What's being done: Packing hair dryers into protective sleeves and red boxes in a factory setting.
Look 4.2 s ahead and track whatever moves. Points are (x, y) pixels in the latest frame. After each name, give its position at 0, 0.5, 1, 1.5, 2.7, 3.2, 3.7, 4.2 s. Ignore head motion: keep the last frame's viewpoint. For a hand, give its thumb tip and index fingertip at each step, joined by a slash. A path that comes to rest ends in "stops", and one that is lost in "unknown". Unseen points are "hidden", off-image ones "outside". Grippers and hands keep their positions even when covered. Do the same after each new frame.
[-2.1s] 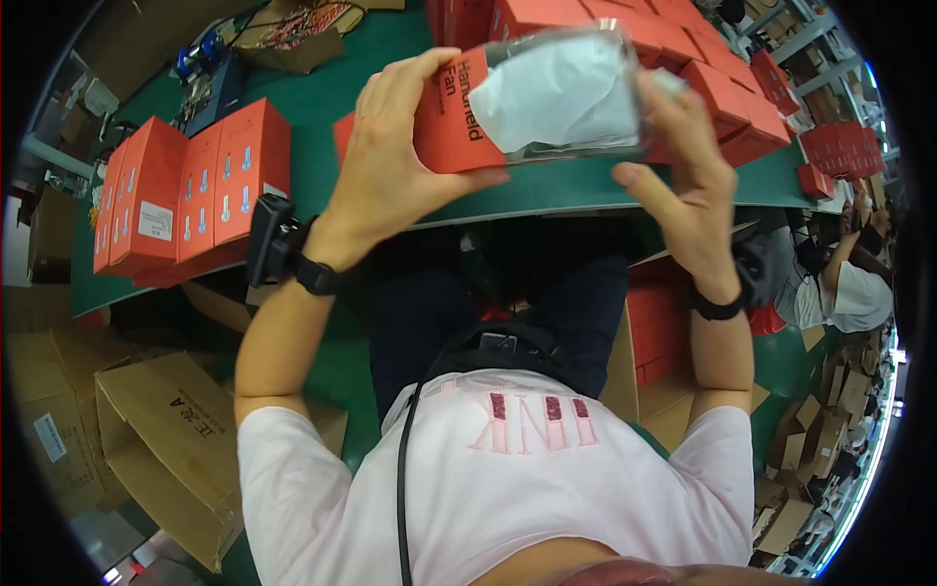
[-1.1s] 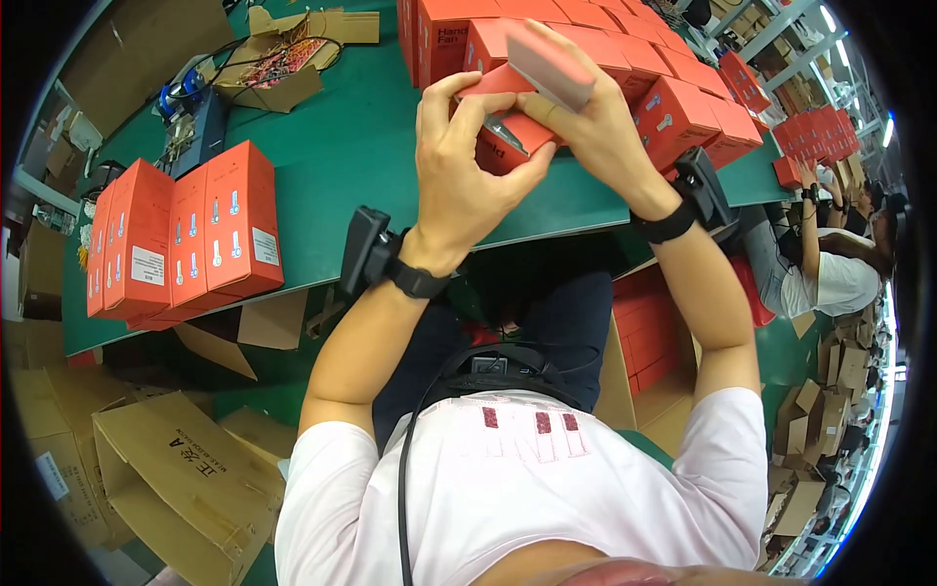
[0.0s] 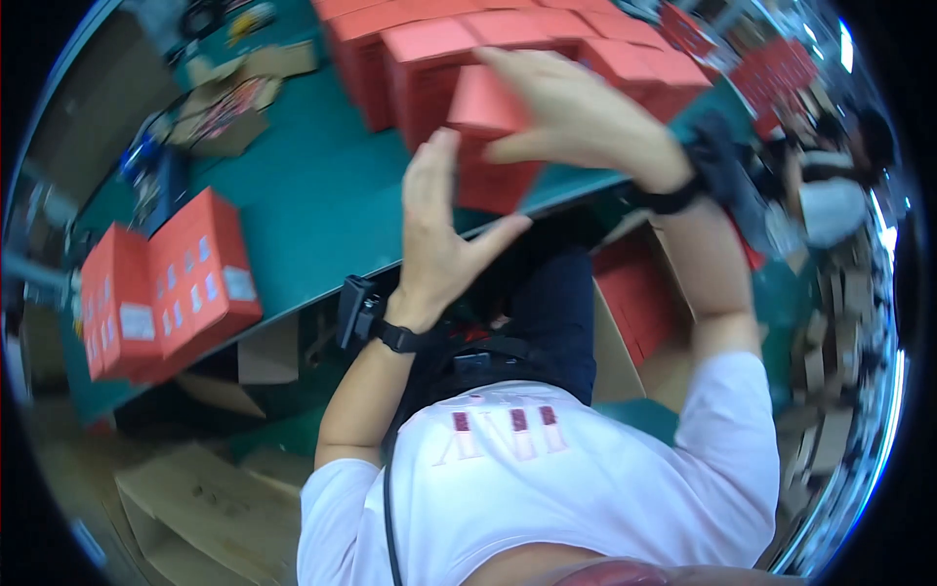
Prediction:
red Handheld Fan box: (493, 139) (570, 119) (566, 129) (566, 129) hidden hidden hidden hidden
red Handheld Fan box: (129, 300) (118, 315) (134, 328) (375, 211) (412, 248) (422, 248) (426, 251) (439, 236)
left hand: (517, 222)/(448, 134) (153, 320)/(99, 358) (189, 261)/(102, 283) (404, 253)/(421, 135) (424, 279)/(455, 210) (424, 284)/(454, 212) (417, 291)/(451, 219) (416, 288)/(459, 206)
right hand: (500, 144)/(489, 49) (595, 104)/(590, 31) (484, 193)/(497, 92) (508, 237)/(520, 184) (458, 260)/(456, 213) (464, 256)/(455, 218) (460, 263)/(458, 232) (460, 255)/(466, 229)

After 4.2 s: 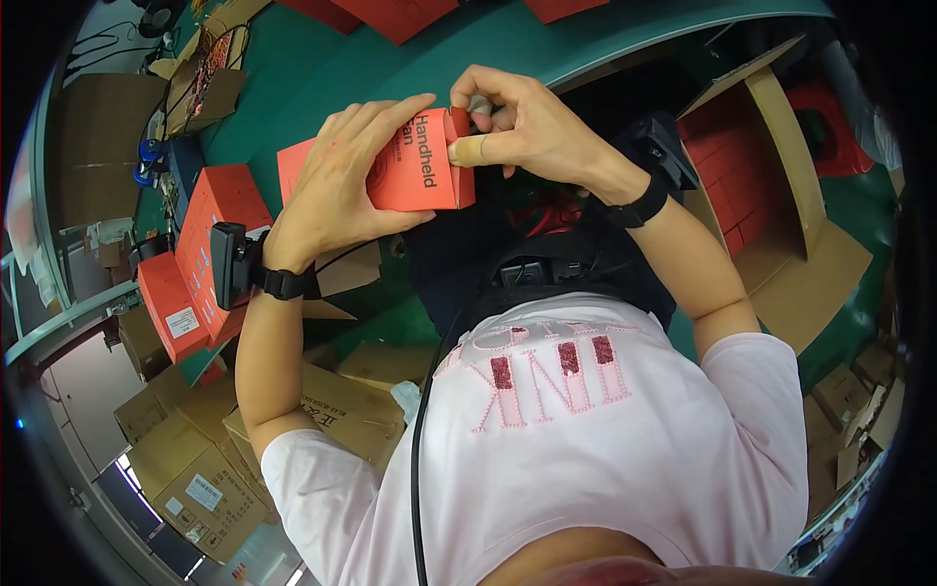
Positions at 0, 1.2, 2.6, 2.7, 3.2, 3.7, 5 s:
red Handheld Fan box: (381, 168) (378, 181) (379, 190) (382, 196) (374, 194) (368, 170) (309, 155)
clear plastic tray: hidden hidden hidden hidden hidden (426, 148) (420, 97)
left hand: (419, 207)/(435, 100) (420, 205)/(432, 84) (459, 208)/(456, 116) (459, 215)/(455, 124) (438, 214)/(415, 107) (412, 211)/(366, 113) (432, 122)/(379, 35)
right hand: (453, 159)/(462, 121) (455, 152)/(460, 128) (461, 186)/(461, 113) (464, 192)/(460, 120) (515, 135)/(485, 80) (506, 158)/(476, 154) (456, 32)/(450, 16)

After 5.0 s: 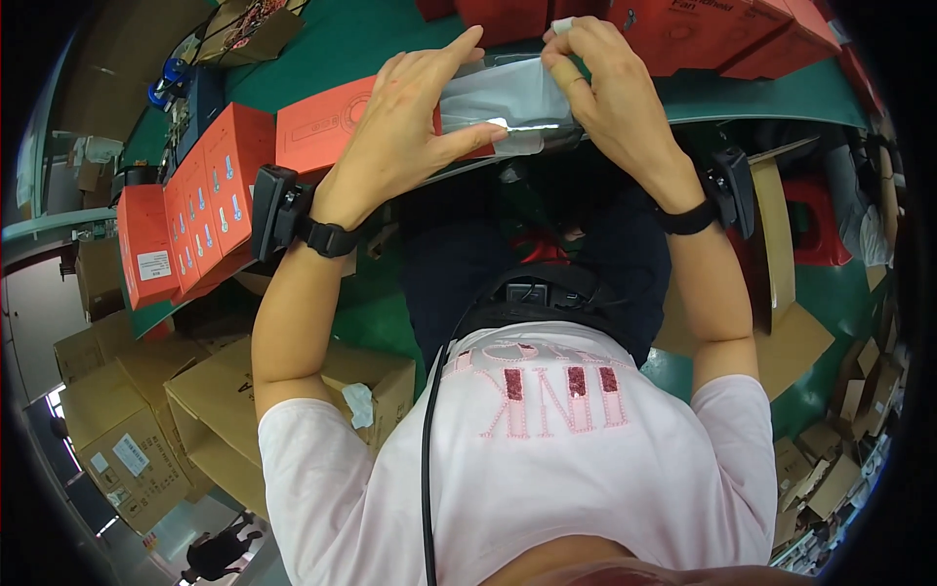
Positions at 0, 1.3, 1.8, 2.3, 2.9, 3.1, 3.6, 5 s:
red Handheld Fan box: (356, 125) (315, 153) stops
clear plastic tray: (509, 105) (568, 65) stops
handheld fan in white sleeve: (505, 97) (475, 80) (453, 70) (494, 105) (490, 104) (490, 98) (535, 132) (542, 167)
left hand: (498, 132)/(479, 34) (336, 21)/outside outside (356, 19)/outside (352, 7)/outside (397, 15)/(443, 2) outside outside
right hand: (548, 59)/(544, 42) (537, 138)/(565, 48) (521, 156)/(519, 90) (549, 167)/(504, 112) (573, 184)/(533, 93) (619, 185)/(588, 74) (643, 210)/(542, 176) (610, 241)/(499, 191)

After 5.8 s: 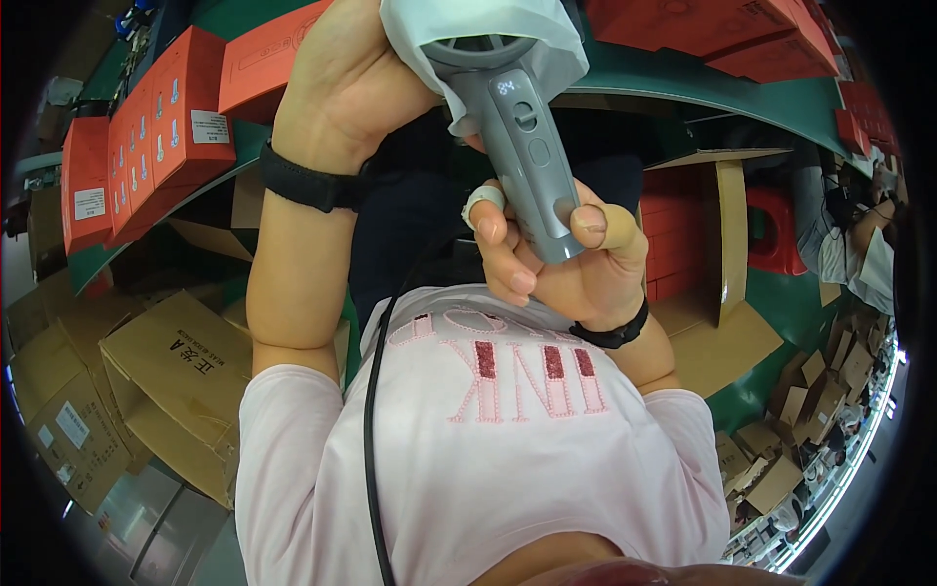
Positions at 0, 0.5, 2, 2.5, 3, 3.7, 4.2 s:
red Handheld Fan box: (268, 66) (268, 66) (268, 66) (268, 66) (268, 66) (268, 66) (299, 5)
clear plastic tray: (539, 4) (539, 4) (539, 4) (539, 4) (539, 4) (539, 4) outside
handheld fan in white sleeve: (505, 91) (577, 102) (830, 172) (803, 86) (804, 88) (835, 116) (835, 116)
left hand: outside outside (798, 154)/(785, 121) (706, 188)/(732, 145) (714, 206)/(739, 159) (365, 114)/(283, 64) (288, 133)/(157, 105)
right hand: (596, 212)/(471, 148) (637, 251)/(564, 120) (827, 206)/(816, 194) (824, 126)/(821, 125) (835, 150)/(832, 161) (604, 25)/(613, 12) (457, 35)/outside

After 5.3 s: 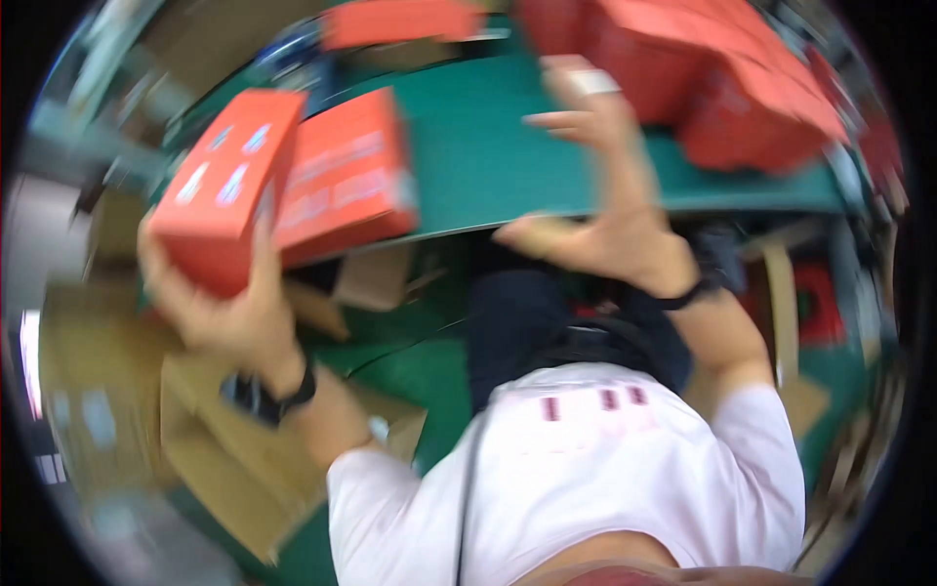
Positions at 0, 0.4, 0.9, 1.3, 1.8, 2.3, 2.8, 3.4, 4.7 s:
red Handheld Fan box: (227, 183) (587, 150) (531, 158) (575, 190) (579, 216) (586, 195) (590, 185) (514, 160) (506, 163)
clear plastic tray: hidden hidden hidden hidden hidden hidden (678, 214) (689, 173) (689, 173)
handheld fan in white sleeve: hidden hidden hidden hidden hidden hidden (627, 210) (610, 160) (582, 142)
left hand: (255, 214)/(159, 219) (616, 239)/(559, 63) (550, 208)/(564, 107) (595, 227)/(623, 163) (598, 261)/(645, 211) (584, 235)/(624, 165) (589, 239)/(628, 153) (574, 199)/(577, 117) (496, 56)/(550, 55)
right hand: (496, 224)/(527, 84) (555, 214)/(636, 113) (674, 232)/(696, 185) (641, 227)/(642, 189) (622, 253)/(619, 206) (662, 227)/(660, 185) (639, 227)/(632, 179) (660, 149)/(654, 128) (697, 225)/(697, 195)

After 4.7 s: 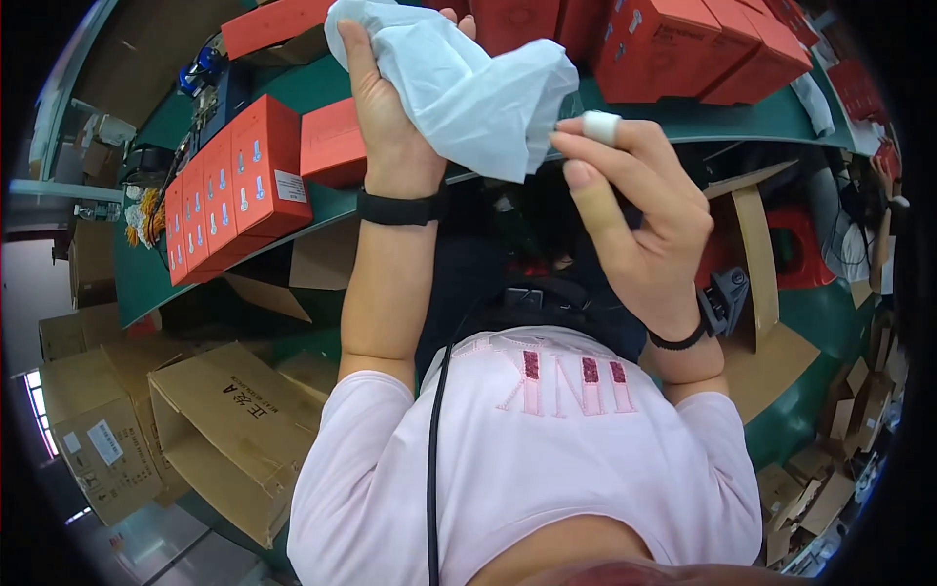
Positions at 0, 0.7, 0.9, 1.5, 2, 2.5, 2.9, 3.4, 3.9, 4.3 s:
red Handheld Fan box: (337, 142) (337, 142) (337, 142) (337, 142) (337, 142) (337, 142) (337, 142) (337, 142) (379, 127) (375, 121)
clear plastic tray: (570, 101) (570, 101) (570, 101) (570, 101) (570, 101) (570, 101) (570, 101) (570, 101) (491, 101) (517, 97)
handheld fan in white sleeve: (454, 91) (502, 126) (503, 138) (498, 120) (527, 103) (517, 85) (672, 305) (564, 94) (505, 98) (525, 90)
left hand: (332, 30)/(411, 6) (358, 31)/(395, 15) (369, 33)/(404, 19) (366, 22)/(412, 5) (558, 103)/(556, 74) (481, 58)/(511, 40) (578, 277)/(611, 244) (452, 152)/(438, 53) (448, 159)/(432, 72) (520, 135)/(504, 29)
right hand: (581, 165)/(575, 127) (554, 186)/(522, 142) (556, 212)/(519, 149) (562, 206)/(529, 143) (578, 172)/(585, 117) (672, 192)/(676, 127) (609, 257)/(590, 243) (621, 140)/(562, 61) (493, 110)/(474, 43) (548, 141)/(524, 53)

